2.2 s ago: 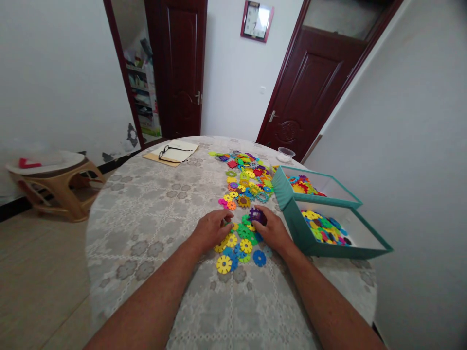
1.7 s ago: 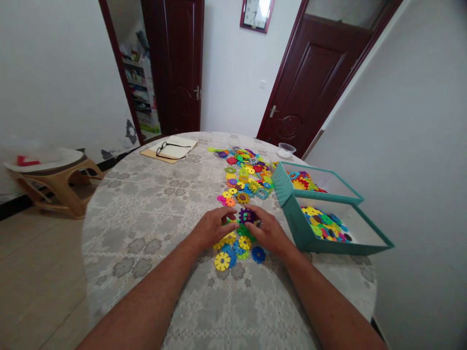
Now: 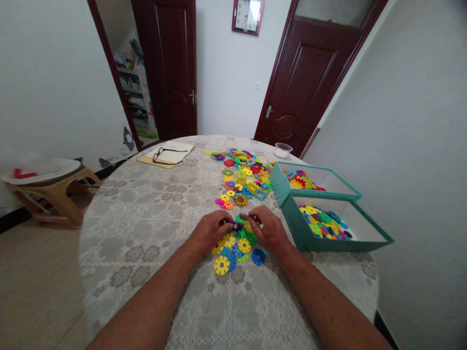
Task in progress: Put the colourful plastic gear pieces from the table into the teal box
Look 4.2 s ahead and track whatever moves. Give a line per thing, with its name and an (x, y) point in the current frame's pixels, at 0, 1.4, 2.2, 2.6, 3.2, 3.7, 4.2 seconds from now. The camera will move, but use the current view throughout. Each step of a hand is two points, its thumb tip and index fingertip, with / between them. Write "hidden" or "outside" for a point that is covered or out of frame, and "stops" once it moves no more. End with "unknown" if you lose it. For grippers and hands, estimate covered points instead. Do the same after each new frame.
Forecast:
stack of purple gear pieces: (236, 226) (230, 222) (233, 222) (226, 216) (227, 216) (228, 217) (234, 220)
left hand: (232, 225)/(233, 226) (227, 226)/(230, 223) (230, 226)/(232, 221) (228, 222)/(229, 208) (227, 221)/(231, 214) (231, 222)/(232, 214) (231, 225)/(237, 213)
right hand: (251, 219)/(248, 218) (247, 212)/(243, 211) (243, 224)/(240, 213) (253, 209)/(252, 198) (254, 215)/(249, 213) (254, 211)/(249, 207) (238, 228)/(232, 210)

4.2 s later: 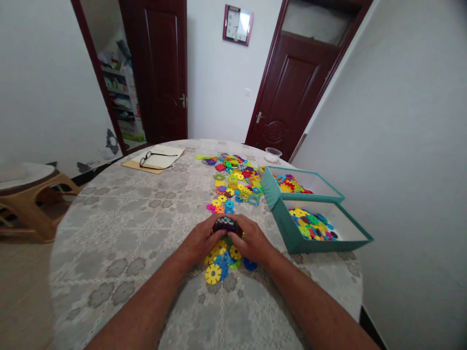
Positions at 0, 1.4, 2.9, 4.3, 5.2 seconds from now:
bunch of blue and yellow gears: (250, 263) (224, 266) (247, 234) (240, 228) (245, 219)
left hand: (223, 231)/(229, 219) (213, 217)/(217, 218) (218, 244)/(226, 233) (216, 244)/(223, 234) (222, 238)/(225, 227)
right hand: (231, 235)/(224, 216) (220, 282)/(217, 249) (249, 243)/(246, 235) (234, 233)/(237, 223) (245, 222)/(245, 222)

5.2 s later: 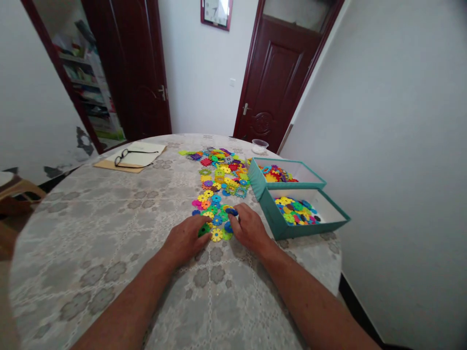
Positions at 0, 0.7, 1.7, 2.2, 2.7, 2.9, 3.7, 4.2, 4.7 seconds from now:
bunch of blue and yellow gears: (231, 213) (281, 203) hidden hidden hidden hidden hidden hidden hidden
bunch of green, yellow and blue gears: hidden (220, 230) (222, 232) (221, 236) (221, 241) (221, 240) (219, 241) stops
left hand: (209, 233)/(211, 222) (200, 231)/(211, 220) (214, 242)/(218, 229) (216, 241)/(220, 228) (217, 245)/(218, 240) (218, 244)/(221, 236) (214, 247)/(213, 244) stops
right hand: (231, 215)/(230, 215) (289, 195)/(286, 192) (234, 232)/(233, 225) (231, 239)/(225, 232) (227, 246)/(229, 246) (231, 246)/(227, 246) (253, 249)/(249, 249) (246, 249)/(242, 247) (239, 250)/(234, 246)

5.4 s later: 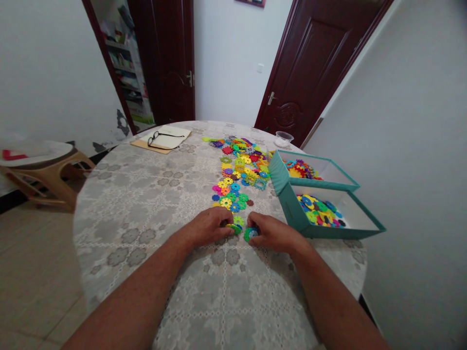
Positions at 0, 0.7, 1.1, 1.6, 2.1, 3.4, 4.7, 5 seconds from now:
bunch of green, yellow and blue gears: (235, 227) (237, 219) (245, 213) (307, 198) hidden hidden hidden hidden
bunch of lime and blue gears: hidden hidden hidden (237, 222) (237, 222) (240, 221) (239, 219) (255, 209)
left hand: (231, 231)/(230, 228) (233, 225)/(228, 225) (239, 223)/(235, 214) (218, 210)/(221, 205) (223, 220)/(226, 213) (221, 218)/(221, 213) (227, 221)/(230, 219) (226, 210)/(225, 212)
right hand: (255, 240)/(250, 230) (236, 226)/(236, 221) (243, 215)/(240, 210) (310, 196)/(310, 191) (246, 220)/(245, 213) (239, 224)/(239, 225) (237, 223)/(233, 222) (251, 210)/(248, 209)

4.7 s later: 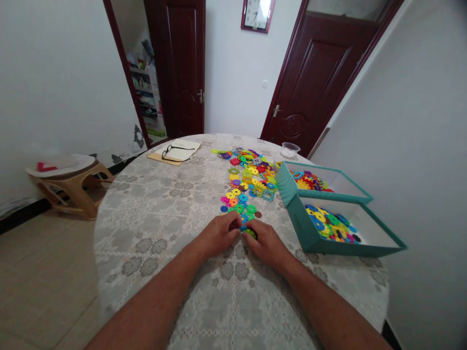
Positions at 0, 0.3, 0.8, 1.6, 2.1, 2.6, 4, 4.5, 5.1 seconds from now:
bunch of lime and blue gears: (248, 231) (264, 221) hidden hidden hidden hidden hidden hidden hidden
bunch of yellow, blue and green gears: hidden hidden (241, 217) (248, 226) (251, 237) (254, 237) (254, 243) (250, 238) (316, 206)
left hand: (236, 233)/(239, 231) (235, 222)/(234, 223) (224, 215)/(228, 208) (235, 232)/(245, 220) (236, 232)/(238, 221) (245, 249)/(244, 233) (240, 244)/(243, 235) (237, 245)/(241, 236) (220, 227)/(225, 221)
right hand: (246, 235)/(242, 234) (260, 222)/(257, 221) (328, 202)/(321, 204) (250, 223)/(251, 210) (261, 225)/(260, 221) (261, 240)/(260, 232) (254, 245)/(249, 243) (251, 244)/(248, 238) (316, 205)/(315, 197)

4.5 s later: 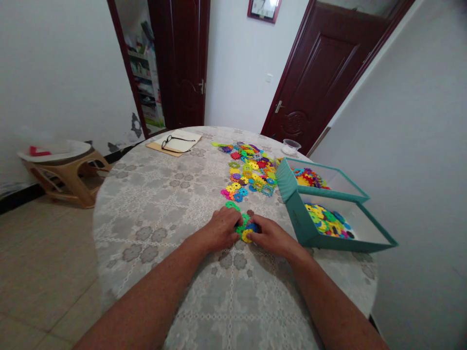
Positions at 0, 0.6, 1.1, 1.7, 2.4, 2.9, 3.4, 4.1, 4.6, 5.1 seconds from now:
bunch of yellow, blue and green gears: (249, 230) (315, 201) hidden hidden hidden hidden hidden hidden hidden hidden
small bunch of green and dark gears: hidden (244, 219) (244, 219) (245, 219) (244, 221) (243, 218) (247, 223) (308, 197) hidden hidden
green gear: (231, 205) (231, 205) (231, 205) (231, 205) (231, 205) (237, 210) (236, 210) (235, 210) (240, 218) (239, 216)
small yellow gear: hidden (229, 218) (229, 218) (238, 225) (241, 226) (236, 217) (237, 219) (239, 221) (240, 223) (240, 225)
left hand: (236, 236)/(240, 228) (220, 218)/(225, 213) (226, 221)/(228, 218) (235, 227)/(238, 223) (235, 228)/(239, 224) (229, 220)/(235, 218) (232, 220)/(238, 218) (230, 218)/(237, 204) (239, 221)/(242, 219) (236, 220)/(238, 217)
right hand: (250, 236)/(247, 230) (315, 200)/(315, 193) (275, 209)/(268, 202) (253, 216)/(251, 214) (248, 222)/(244, 217) (246, 222)/(244, 218) (249, 228)/(249, 223) (305, 198)/(303, 194) (279, 208)/(274, 205) (244, 227)/(244, 224)

